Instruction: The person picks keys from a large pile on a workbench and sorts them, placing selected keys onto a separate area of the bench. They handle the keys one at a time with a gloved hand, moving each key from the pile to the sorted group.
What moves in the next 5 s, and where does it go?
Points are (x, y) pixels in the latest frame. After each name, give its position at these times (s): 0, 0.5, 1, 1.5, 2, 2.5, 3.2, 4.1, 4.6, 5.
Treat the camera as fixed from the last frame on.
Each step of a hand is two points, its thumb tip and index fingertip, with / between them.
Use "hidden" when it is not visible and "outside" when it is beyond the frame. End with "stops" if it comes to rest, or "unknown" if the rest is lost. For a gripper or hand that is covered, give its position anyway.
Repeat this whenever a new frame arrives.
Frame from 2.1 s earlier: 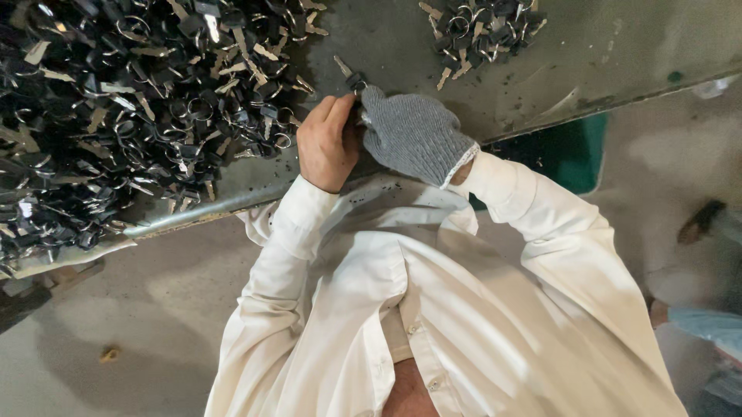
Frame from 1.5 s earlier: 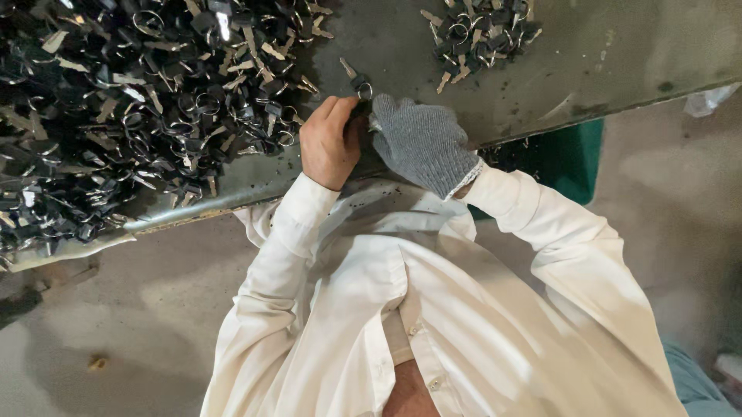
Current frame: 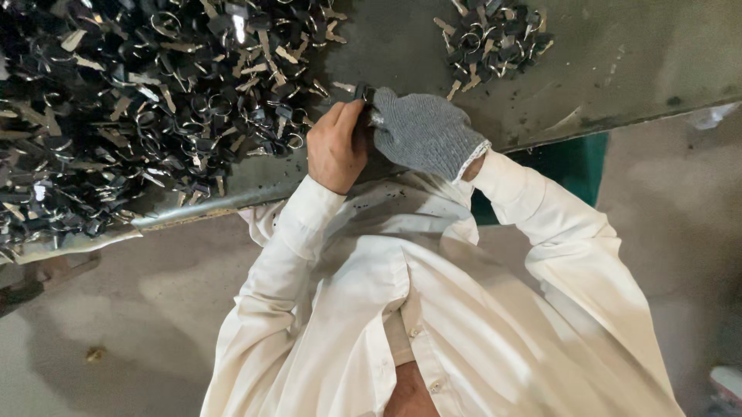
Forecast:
black-headed keys on a ring: (365, 96) (371, 94) (372, 96) (372, 96) (403, 73) (441, 45) stops
black-headed keys on a ring: hidden hidden hidden hidden hidden (364, 125) (378, 104) stops
small blade with a wrapped handle: (377, 118) (386, 117) (385, 123) (417, 110) (431, 71) (413, 94) (403, 95) (386, 125) (394, 122) (396, 120)
left hand: (360, 129)/(363, 102) (361, 123)/(361, 99) (359, 129)/(365, 105) (366, 123)/(367, 99) (298, 117)/(291, 92) (359, 143)/(357, 119) (369, 121)/(367, 103) (357, 137)/(362, 112) (363, 148)/(369, 120) (362, 140)/(365, 119)
right hand: (377, 130)/(385, 107) (383, 129)/(397, 107) (386, 135)/(390, 104) (405, 125)/(425, 102) (413, 88)/(434, 52) (394, 120)/(410, 77) (385, 108)/(409, 84) (387, 130)/(404, 117) stops

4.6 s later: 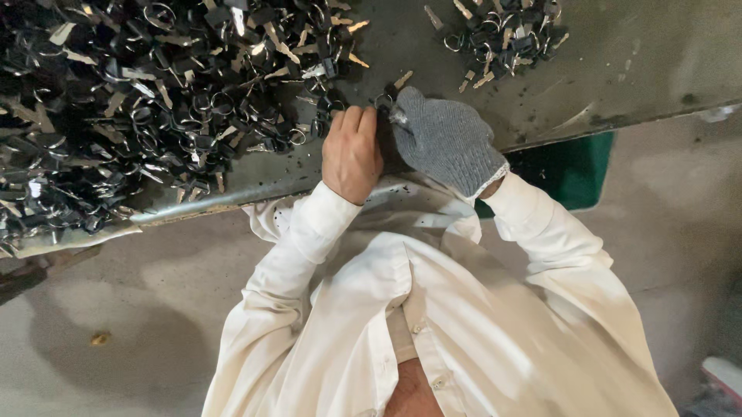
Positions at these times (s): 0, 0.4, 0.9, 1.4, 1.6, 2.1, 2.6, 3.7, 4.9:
black-headed keys on a ring: (385, 101) (381, 99) (377, 105) (379, 94) (379, 98) (381, 120) (395, 123) (382, 102) (378, 100)
small blade with a wrapped handle: (398, 116) (400, 114) (388, 113) (391, 126) (394, 131) (420, 107) (426, 118) (393, 116) (388, 112)
left hand: (366, 142)/(372, 113) (365, 134)/(368, 112) (361, 134)/(369, 111) (366, 128)/(364, 96) (372, 123)/(365, 94) (373, 139)/(375, 101) (393, 137)/(398, 111) (368, 131)/(371, 114) (365, 133)/(371, 115)
right hand: (395, 124)/(410, 111) (392, 125)/(409, 110) (387, 120)/(401, 104) (386, 136)/(401, 117) (387, 151)/(400, 121) (401, 133)/(425, 79) (413, 146)/(419, 108) (392, 124)/(406, 104) (391, 121)/(403, 107)

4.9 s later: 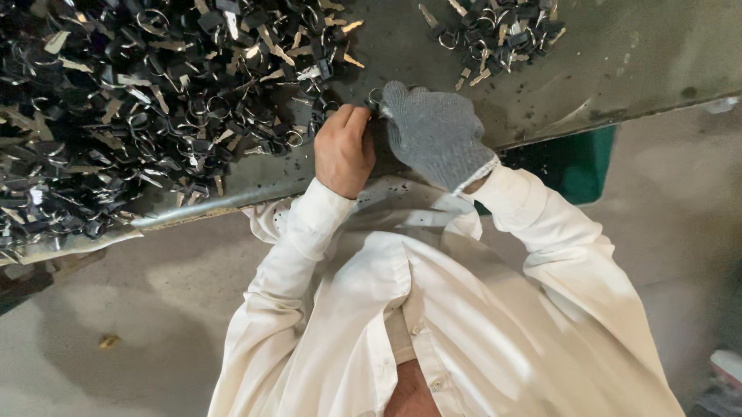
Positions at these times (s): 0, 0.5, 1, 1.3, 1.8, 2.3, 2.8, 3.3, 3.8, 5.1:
black-headed keys on a ring: hidden hidden (382, 113) (380, 96) (376, 97) (375, 99) (374, 93) (371, 104) (385, 115) (381, 98)
small blade with a wrapped handle: (386, 111) (405, 104) (407, 96) (394, 116) (393, 114) (385, 111) (388, 123) (394, 126) (410, 111) (393, 114)
left hand: (363, 133)/(369, 115) (323, 109)/(328, 84) (377, 117)/(376, 107) (367, 117)/(361, 106) (362, 125)/(361, 109) (356, 130)/(360, 112) (365, 121)/(358, 92) (367, 126)/(359, 96) (378, 138)/(374, 91) (363, 123)/(364, 105)
right hand: (389, 120)/(400, 106) (393, 130)/(404, 89) (384, 120)/(402, 74) (391, 130)/(408, 111) (387, 126)/(403, 100) (388, 119)/(401, 104) (386, 140)/(395, 110) (383, 139)/(394, 112) (399, 139)/(413, 89) (389, 128)/(405, 111)

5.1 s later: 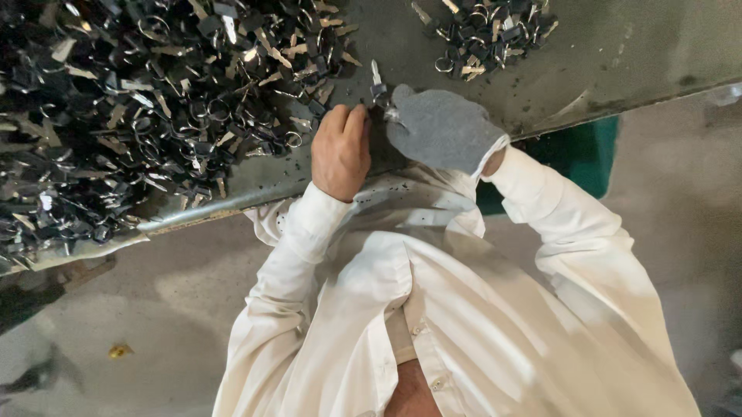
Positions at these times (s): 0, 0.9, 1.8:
left hand: (362, 124)/(362, 105) (372, 122)/(366, 92) (361, 145)/(364, 120)

